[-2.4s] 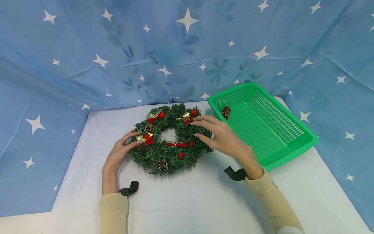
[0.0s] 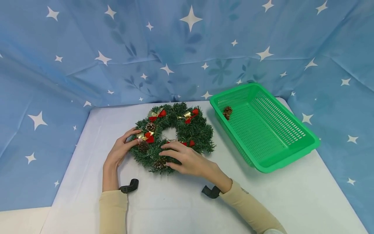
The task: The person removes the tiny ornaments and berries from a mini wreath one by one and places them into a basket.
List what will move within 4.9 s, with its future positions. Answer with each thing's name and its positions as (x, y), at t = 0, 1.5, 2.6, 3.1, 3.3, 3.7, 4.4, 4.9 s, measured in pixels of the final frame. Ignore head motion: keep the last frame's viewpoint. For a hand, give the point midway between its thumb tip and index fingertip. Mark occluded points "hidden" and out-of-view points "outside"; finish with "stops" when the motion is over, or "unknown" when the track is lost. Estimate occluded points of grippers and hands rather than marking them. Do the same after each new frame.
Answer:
white-tipped pine cone: (161, 164) (161, 164) (161, 166) (162, 164) (162, 162) (166, 155) (175, 144) (177, 141)
right hand: (166, 162) (162, 168) (162, 169) (162, 166) (163, 165) (168, 157) (176, 146) (178, 143)

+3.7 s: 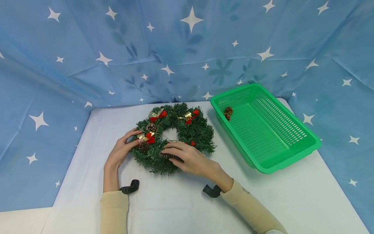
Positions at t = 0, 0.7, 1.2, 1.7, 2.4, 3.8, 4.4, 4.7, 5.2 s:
white-tipped pine cone: (167, 155) (176, 145) (178, 142) (181, 138) (185, 133) (196, 125) (200, 123) (202, 123) (207, 121)
right hand: (169, 158) (177, 147) (178, 144) (182, 140) (187, 135) (198, 126) (201, 123) (202, 123) (207, 122)

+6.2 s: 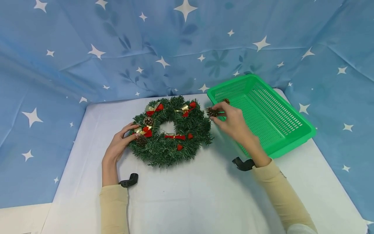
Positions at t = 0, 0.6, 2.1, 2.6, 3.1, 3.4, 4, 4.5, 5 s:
white-tipped pine cone: (212, 112) (219, 110) (228, 101) (229, 100) (229, 100) (229, 101) (230, 101) (232, 103) (232, 106)
right hand: (215, 114) (222, 110) (232, 102) (233, 101) (232, 101) (232, 101) (233, 102) (236, 104) (235, 106)

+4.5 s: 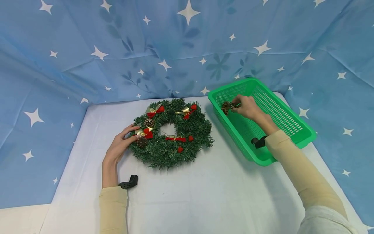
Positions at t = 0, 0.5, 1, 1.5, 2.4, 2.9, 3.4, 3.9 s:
white-tipped pine cone: (233, 106) (233, 109) (232, 113) stops

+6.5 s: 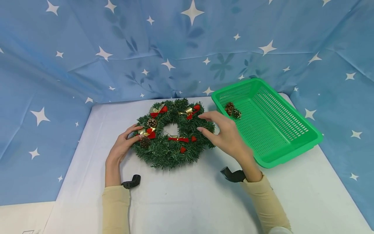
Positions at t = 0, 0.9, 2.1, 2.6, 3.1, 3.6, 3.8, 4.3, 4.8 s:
right hand: (201, 124) (181, 131) (164, 133) (157, 135) (153, 137) (149, 139) (148, 141) (146, 142) (144, 142)

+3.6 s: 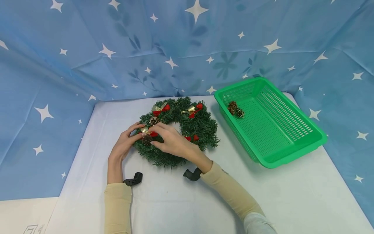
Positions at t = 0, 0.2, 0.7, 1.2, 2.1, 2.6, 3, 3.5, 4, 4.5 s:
dark brown pine cone: (147, 139) (147, 139) (147, 139) (147, 139) (148, 139) (149, 138) (150, 136) (151, 134) (155, 130) (160, 124)
right hand: (152, 138) (150, 140) (148, 140) (146, 141) (146, 139) (147, 138) (148, 136) (150, 134) (154, 129) (159, 124)

